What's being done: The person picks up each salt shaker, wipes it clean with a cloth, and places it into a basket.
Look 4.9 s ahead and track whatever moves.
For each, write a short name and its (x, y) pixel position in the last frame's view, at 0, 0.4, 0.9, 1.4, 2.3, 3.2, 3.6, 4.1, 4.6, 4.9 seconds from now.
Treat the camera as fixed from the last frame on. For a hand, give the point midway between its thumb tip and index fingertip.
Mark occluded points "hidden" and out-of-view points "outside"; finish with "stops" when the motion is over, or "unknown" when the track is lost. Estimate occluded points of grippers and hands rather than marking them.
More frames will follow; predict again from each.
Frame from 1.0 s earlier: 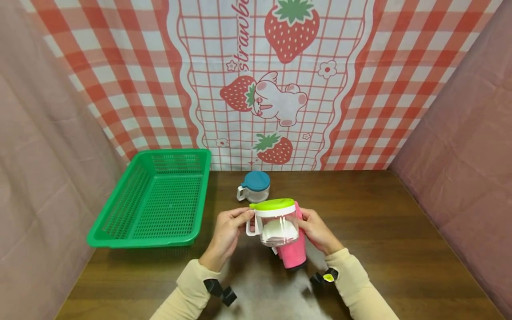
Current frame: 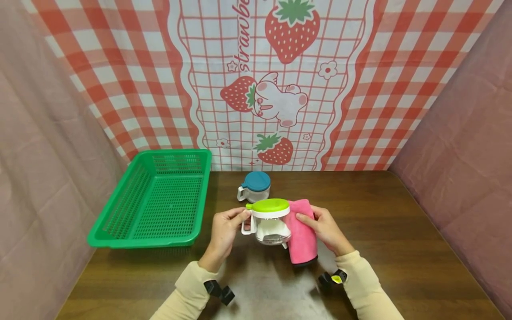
pink cloth: (302, 233) (304, 234) (303, 237) (305, 238) (308, 238) (312, 215) (308, 213) (306, 220) (304, 223) (302, 222)
left hand: (255, 210) (255, 209) (254, 210) (254, 210) (254, 210) (257, 212) (258, 214) (260, 216) stops
right hand: (299, 213) (302, 214) (303, 217) (302, 218) (301, 219) (307, 198) (305, 202) (302, 210) (298, 213) (295, 212)

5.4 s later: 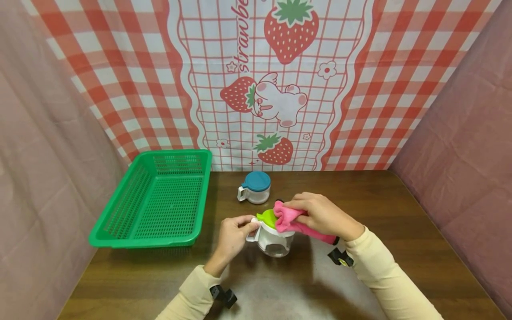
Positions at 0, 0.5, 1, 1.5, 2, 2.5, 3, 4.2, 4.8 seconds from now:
clear salt shaker with green lid: (274, 233) (276, 236) (282, 242) (282, 244) (280, 241) (278, 239) (274, 235) (276, 238) (280, 242)
left hand: (264, 220) (266, 223) (270, 226) (272, 228) (268, 226) (265, 222) (260, 219) (265, 221) (270, 226)
right hand: (292, 211) (287, 212) (284, 211) (287, 208) (292, 206) (295, 206) (296, 207) (288, 215) (282, 215)

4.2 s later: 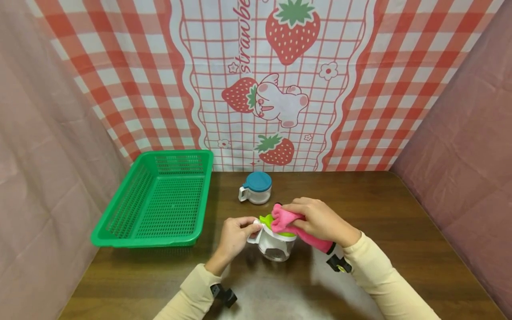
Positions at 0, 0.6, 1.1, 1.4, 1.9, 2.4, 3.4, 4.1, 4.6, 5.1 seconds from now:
clear salt shaker with green lid: (277, 238) (281, 242) (283, 246) (283, 246) (281, 240) (277, 237) (277, 239) (283, 247) (284, 245) (279, 239)
pink cloth: (298, 227) (292, 226) (296, 226) (301, 225) (307, 226) (307, 227) (301, 228) (298, 229) (305, 227) (311, 227)
left hand: (266, 221) (271, 226) (274, 229) (274, 228) (269, 223) (265, 220) (267, 221) (274, 229) (273, 227) (267, 222)
right hand: (289, 215) (283, 216) (285, 212) (289, 209) (295, 208) (295, 209) (290, 215) (287, 215) (292, 211) (298, 208)

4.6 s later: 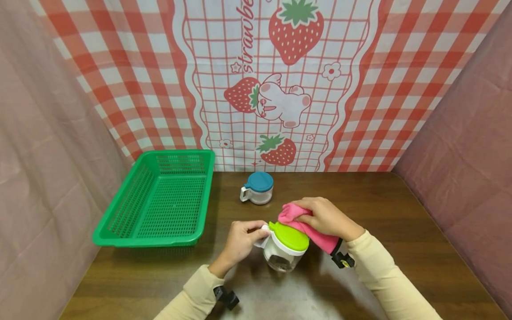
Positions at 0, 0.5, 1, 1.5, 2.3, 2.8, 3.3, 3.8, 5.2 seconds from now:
clear salt shaker with green lid: (286, 246) (281, 239) (277, 234) (273, 229) (267, 222) (265, 220) (263, 217) (260, 214) (236, 194)
pink cloth: (307, 228) (313, 228) (314, 229) (313, 231) (310, 235) (312, 237) (313, 240) (317, 241) (318, 243)
left hand: (275, 228) (269, 222) (265, 218) (261, 215) (253, 212) (251, 211) (249, 209) (245, 207) (219, 185)
right hand: (294, 211) (300, 208) (302, 210) (301, 210) (300, 214) (302, 217) (304, 219) (309, 221) (311, 223)

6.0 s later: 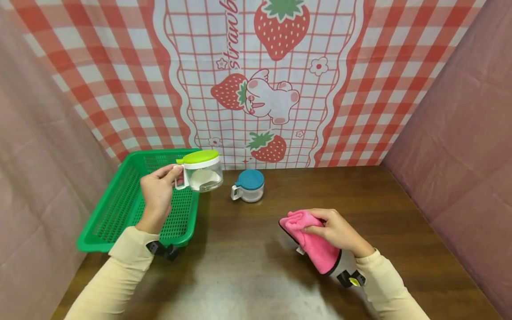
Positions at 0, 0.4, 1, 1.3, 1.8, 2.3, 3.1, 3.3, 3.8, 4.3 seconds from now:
clear salt shaker with green lid: (202, 171) (191, 163) (179, 162) (175, 161) (168, 164) (164, 166) (157, 174) stops
left hand: (186, 164) (176, 157) (166, 157) (162, 157) (157, 160) (154, 161) (146, 169) (146, 169) (147, 176) (146, 183)

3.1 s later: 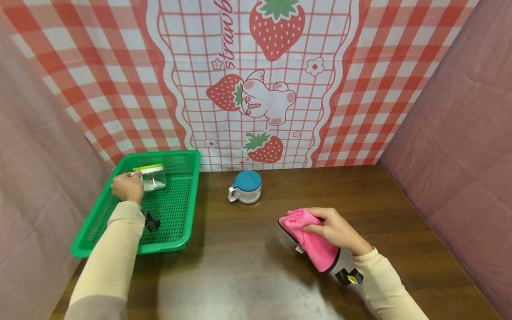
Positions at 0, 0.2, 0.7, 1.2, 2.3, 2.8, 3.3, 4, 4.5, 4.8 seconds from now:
left hand: (141, 171) (141, 172) (142, 178) (142, 186) (138, 186) (141, 177) (142, 165) (146, 153) (162, 146) (170, 144)

